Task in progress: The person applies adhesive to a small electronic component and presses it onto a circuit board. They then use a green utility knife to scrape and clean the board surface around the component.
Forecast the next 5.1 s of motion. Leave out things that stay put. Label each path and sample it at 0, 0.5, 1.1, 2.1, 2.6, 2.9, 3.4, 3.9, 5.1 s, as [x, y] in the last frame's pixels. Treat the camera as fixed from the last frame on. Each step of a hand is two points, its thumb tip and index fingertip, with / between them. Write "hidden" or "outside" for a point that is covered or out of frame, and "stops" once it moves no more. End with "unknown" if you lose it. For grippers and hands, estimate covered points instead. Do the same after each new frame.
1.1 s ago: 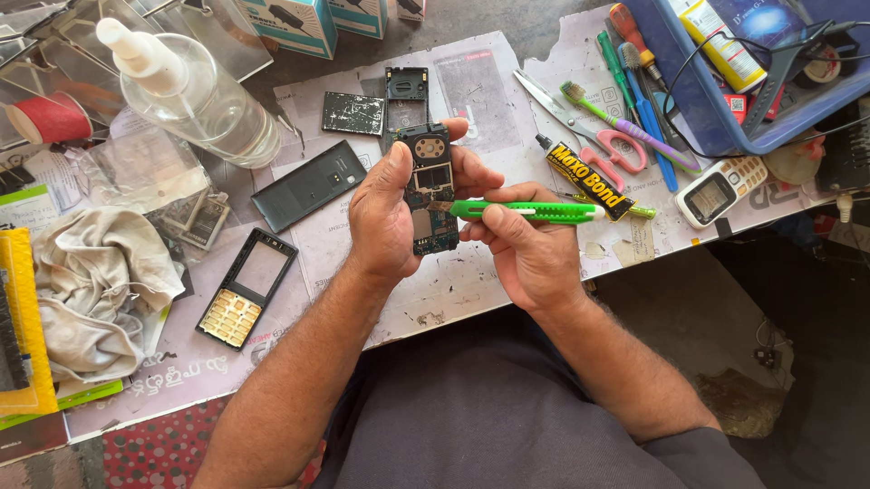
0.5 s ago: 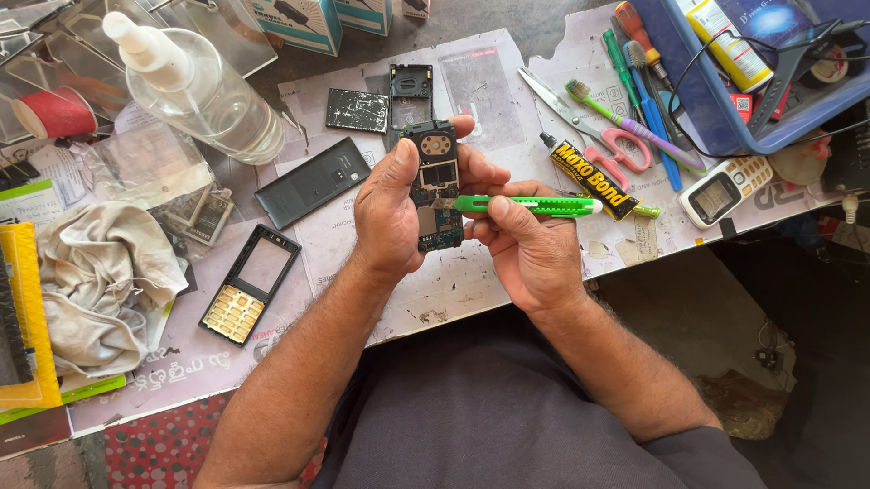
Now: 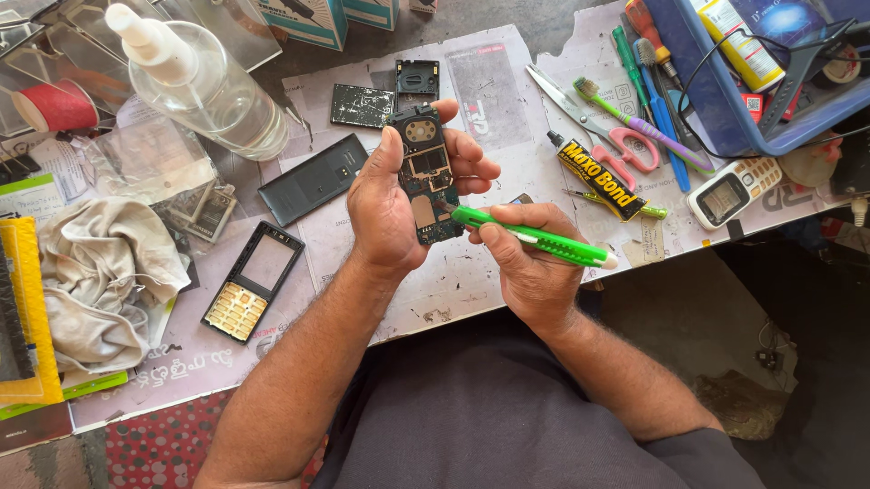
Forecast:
green utility knife: [530, 236] [527, 211] [531, 238] [526, 256] [507, 279] [503, 283] [506, 281] [529, 258] [526, 216]
right hand: [491, 230]/[498, 212] [502, 208]/[494, 199] [493, 231]/[497, 217] [482, 241]/[495, 228] [457, 270]/[466, 254] [467, 262]/[460, 256] [469, 260]/[463, 254] [491, 245]/[497, 224] [502, 212]/[495, 202]

